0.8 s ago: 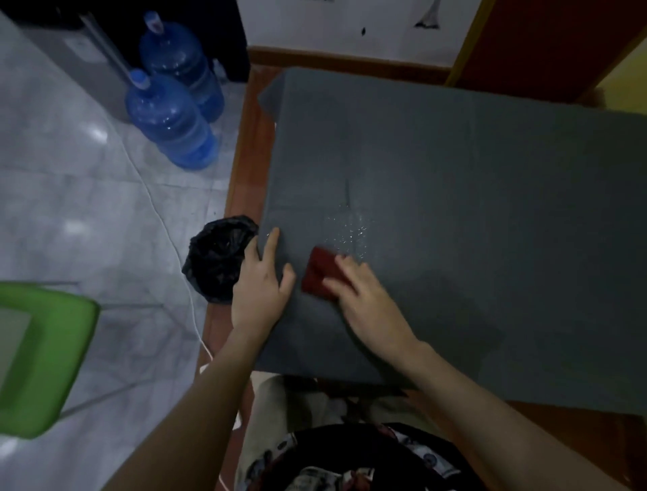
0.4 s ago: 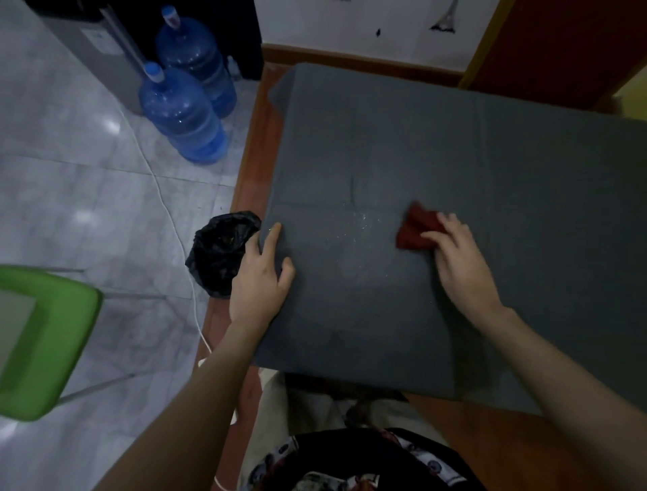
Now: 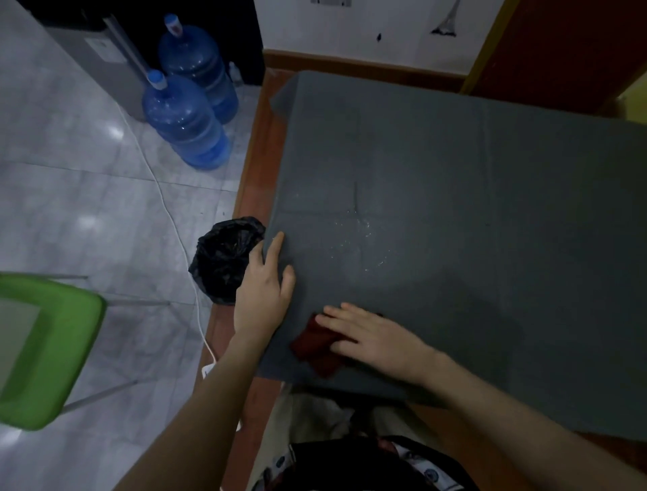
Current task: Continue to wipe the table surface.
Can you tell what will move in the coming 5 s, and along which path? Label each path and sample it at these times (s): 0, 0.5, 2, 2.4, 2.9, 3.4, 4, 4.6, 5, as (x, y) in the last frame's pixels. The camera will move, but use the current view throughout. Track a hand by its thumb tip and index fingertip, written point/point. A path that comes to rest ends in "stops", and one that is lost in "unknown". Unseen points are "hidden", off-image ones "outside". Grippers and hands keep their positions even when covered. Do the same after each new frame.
dark red cloth: (318, 345) (299, 257) (471, 243) (526, 238) (566, 167) (503, 156) (431, 267) (438, 305) (640, 267)
left hand: (291, 266)/(281, 233) (279, 241)/(280, 206) (395, 242)/(388, 211) (399, 244)/(387, 215) (400, 242)/(388, 214) (400, 244)/(388, 215) (398, 246)/(388, 216) (397, 243)/(392, 213) (495, 299)/(481, 271)
right hand: (338, 343)/(333, 337) (319, 268)/(312, 257) (488, 275)/(482, 257) (532, 270)/(532, 251) (572, 192)/(569, 178) (529, 170)/(518, 158) (456, 278)/(444, 269) (468, 319)/(452, 308) outside

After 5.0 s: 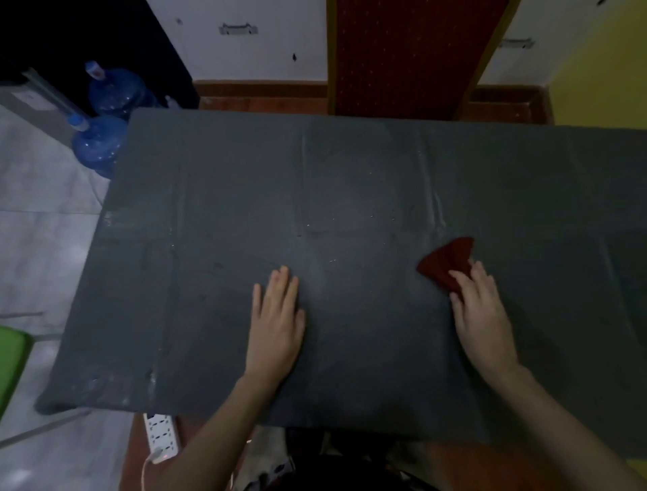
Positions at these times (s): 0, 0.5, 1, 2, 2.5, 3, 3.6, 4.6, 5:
dark red cloth: (448, 263) (451, 249) (349, 284) (463, 248) (494, 282) (444, 305) (461, 242) (409, 199) (449, 174)
left hand: (297, 308)/(292, 281) (316, 309)/(313, 287) (284, 256)/(276, 230) (284, 256)/(276, 231) (375, 303)/(366, 269) (405, 311)/(384, 273) (411, 302)/(389, 270) (394, 275)/(377, 236) (396, 271)/(380, 233)
right hand: (458, 296)/(457, 274) (474, 272)/(465, 252) (374, 279)/(363, 273) (458, 283)/(459, 263) (517, 322)/(512, 293) (478, 330)/(457, 308) (487, 274)/(475, 250) (442, 212)/(426, 197) (469, 203)/(457, 184)

